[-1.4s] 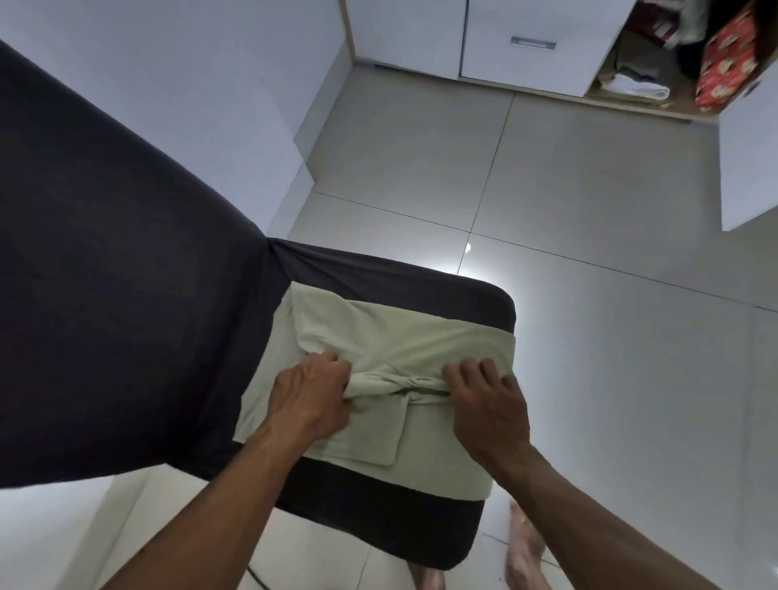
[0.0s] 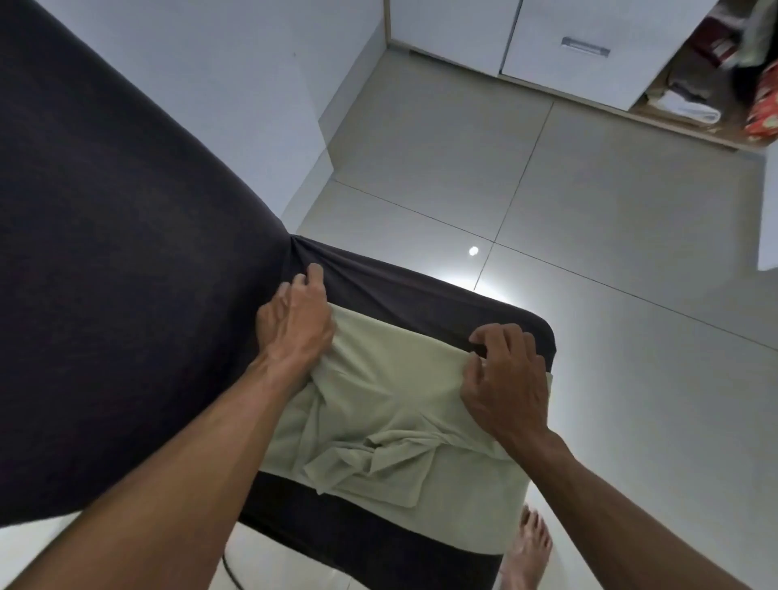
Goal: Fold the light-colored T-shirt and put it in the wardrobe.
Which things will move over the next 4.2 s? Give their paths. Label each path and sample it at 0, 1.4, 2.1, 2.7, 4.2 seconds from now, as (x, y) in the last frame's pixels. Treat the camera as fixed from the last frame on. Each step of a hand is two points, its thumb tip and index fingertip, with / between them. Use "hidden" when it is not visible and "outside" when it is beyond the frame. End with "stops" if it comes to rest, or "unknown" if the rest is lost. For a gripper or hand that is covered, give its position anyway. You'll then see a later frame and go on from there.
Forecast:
light green printed T-shirt: (401, 426) (428, 432) (416, 430) (412, 419) (398, 426)
left hand: (313, 301)/(317, 280) (495, 453)/(480, 448) (360, 347)/(340, 317) (347, 381)/(340, 369) (330, 373)/(328, 395)
right hand: (475, 360)/(475, 347) (520, 491)/(521, 472) (468, 416)/(449, 388) (402, 483)/(385, 454) (442, 356)/(449, 371)

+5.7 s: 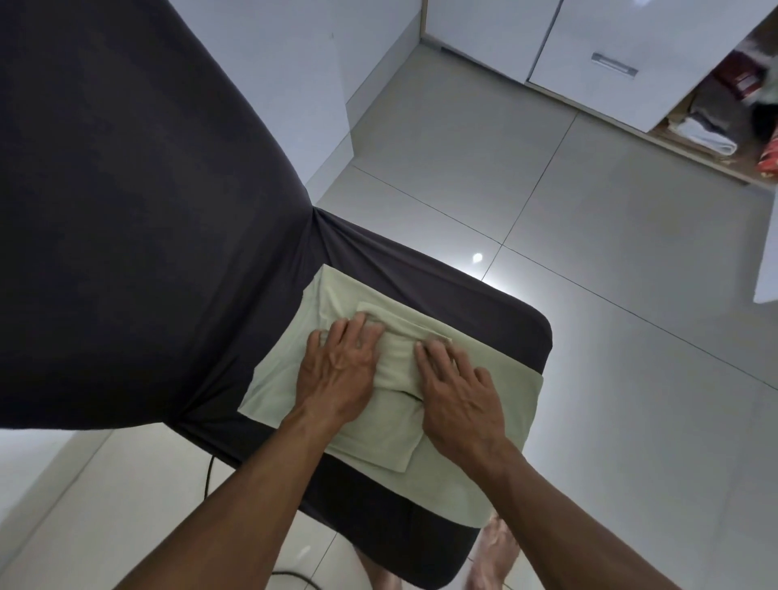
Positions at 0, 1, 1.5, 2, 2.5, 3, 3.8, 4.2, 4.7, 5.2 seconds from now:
light green printed T-shirt: (395, 389) (395, 380) (414, 399) (450, 419) (521, 458) (604, 503) (571, 471) (450, 416) (400, 390) (386, 384)
left hand: (370, 352)/(376, 325) (478, 424)/(421, 395) (511, 489)/(472, 549) (516, 479)/(500, 486) (655, 540)/(600, 516) outside/(705, 576) (656, 566)/(622, 565) (395, 428)/(387, 441) (304, 369)/(293, 383) (283, 393)/(283, 405)
right hand: (437, 406)/(427, 360) (513, 430)/(494, 389) (527, 424)/(537, 370) (538, 428)/(518, 400) (645, 487)/(602, 465) (732, 515)/(699, 501) (676, 450)/(659, 449) (443, 352)/(446, 356) (350, 309)/(346, 318) (325, 302)/(348, 301)

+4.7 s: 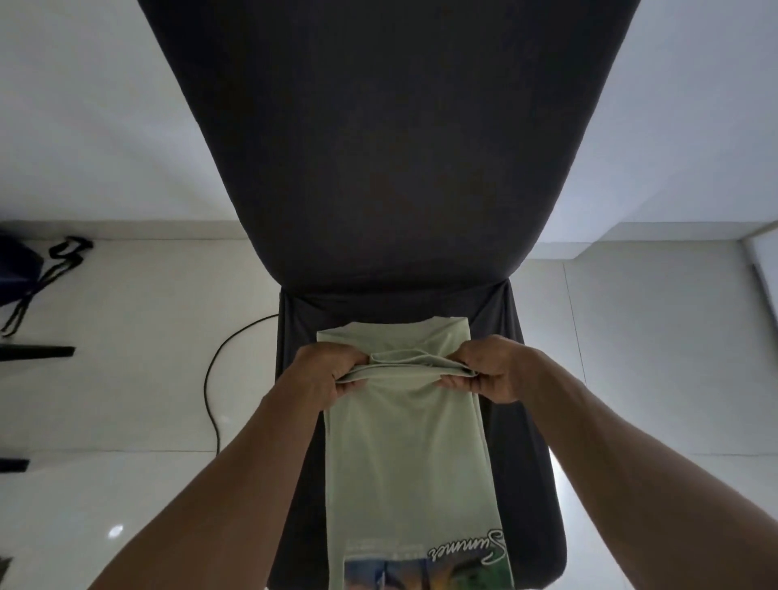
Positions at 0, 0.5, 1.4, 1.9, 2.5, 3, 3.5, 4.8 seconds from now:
light green printed T-shirt: (407, 456) (404, 440) (405, 451) (408, 454) (409, 459) (396, 484) (382, 459) (414, 431)
left hand: (376, 364)/(359, 360) (348, 358)/(339, 364) (353, 394)/(328, 388) (357, 504)/(336, 524) (356, 573)/outside (457, 516)/(428, 546) (383, 490)/(366, 489) (326, 417)/(352, 426)
right hand: (444, 368)/(435, 369) (436, 342)/(449, 360) (457, 395)/(470, 413) (476, 501)/(493, 518) (490, 553)/(503, 574) outside (439, 574)/(423, 567) (488, 392)/(477, 398)

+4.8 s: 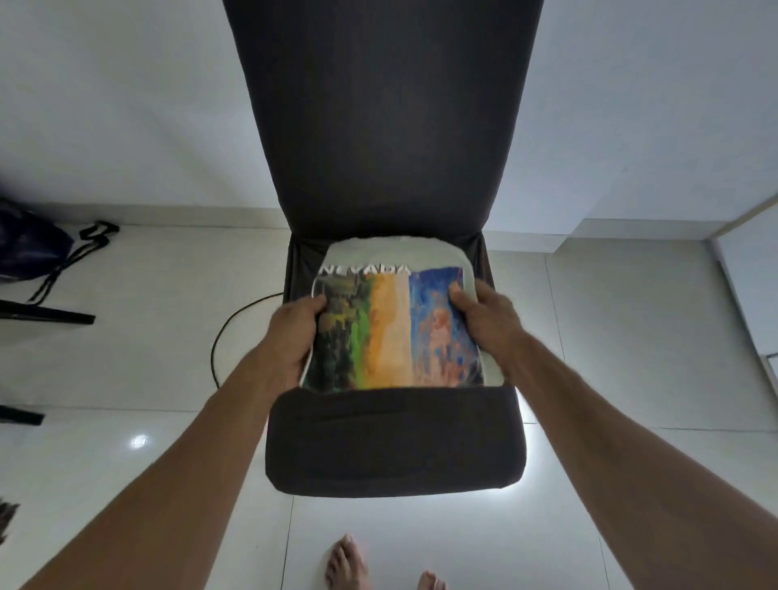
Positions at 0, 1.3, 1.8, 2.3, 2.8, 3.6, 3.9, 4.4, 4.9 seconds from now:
light green printed T-shirt: (395, 316) (401, 371) (399, 365) (398, 367) (398, 367) (397, 367) (404, 367) outside hidden
left hand: (326, 300)/(346, 311) (376, 324)/(350, 298) (358, 340)/(336, 328) (351, 427)/(331, 427) (347, 397)/(320, 397) (368, 335)/(360, 330) (372, 338)/(373, 315) (724, 142)/(732, 123) unknown
right hand: (454, 283)/(447, 295) (422, 321)/(439, 292) (442, 346)/(454, 326) (457, 424)/(471, 421) (455, 383)/(474, 384) (441, 339)/(434, 341) (448, 339)/(432, 315) outside unknown

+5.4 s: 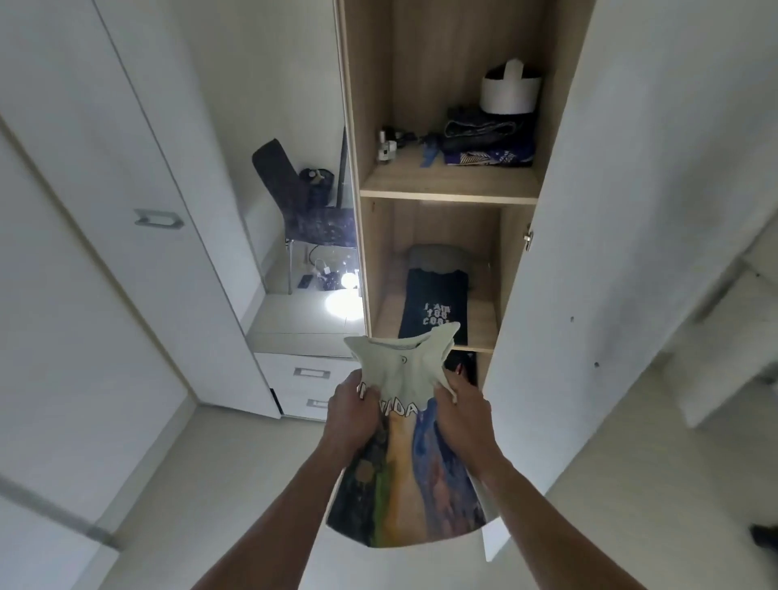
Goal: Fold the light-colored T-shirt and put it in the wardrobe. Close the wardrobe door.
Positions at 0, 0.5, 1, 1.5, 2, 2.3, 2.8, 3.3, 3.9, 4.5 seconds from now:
light green printed T-shirt: (407, 432) (423, 344) (435, 312) stops
left hand: (372, 387)/(378, 374) (401, 298)/(403, 292) (421, 281)/(419, 278) (420, 286)/(421, 279) (422, 284)/(412, 295) (411, 296)/(407, 310) (408, 307)/(400, 309) (424, 314)/(422, 304) (404, 290)/(401, 286) (383, 291)/(381, 276)
right hand: (442, 383)/(431, 369) (450, 302)/(445, 298) (459, 285)/(452, 283) (455, 289)/(453, 288) (454, 294)/(458, 300) (456, 303)/(460, 313) (457, 317)/(467, 315) (441, 316)/(450, 310) (448, 297)/(453, 293) (470, 306)/(479, 279)

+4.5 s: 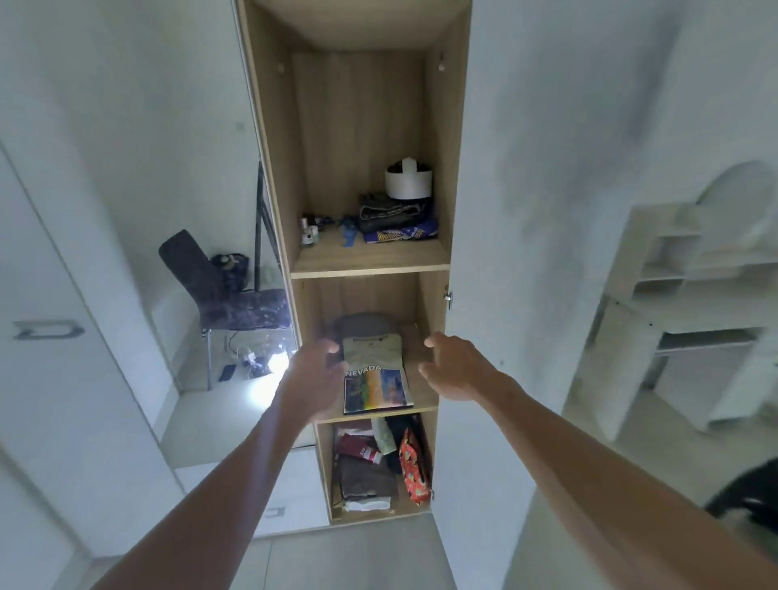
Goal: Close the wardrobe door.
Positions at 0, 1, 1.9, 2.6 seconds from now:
white wardrobe door: (541, 255) (554, 147) (383, 95) (374, 84)
left hand: (340, 361)/(334, 347) (634, 219)/(578, 168) (330, 190)/(280, 94) (311, 108)/(287, 66)
right hand: (426, 361)/(427, 335) (685, 56)/(684, 96) (361, 78)/(364, 30) (340, 77)/(344, 30)

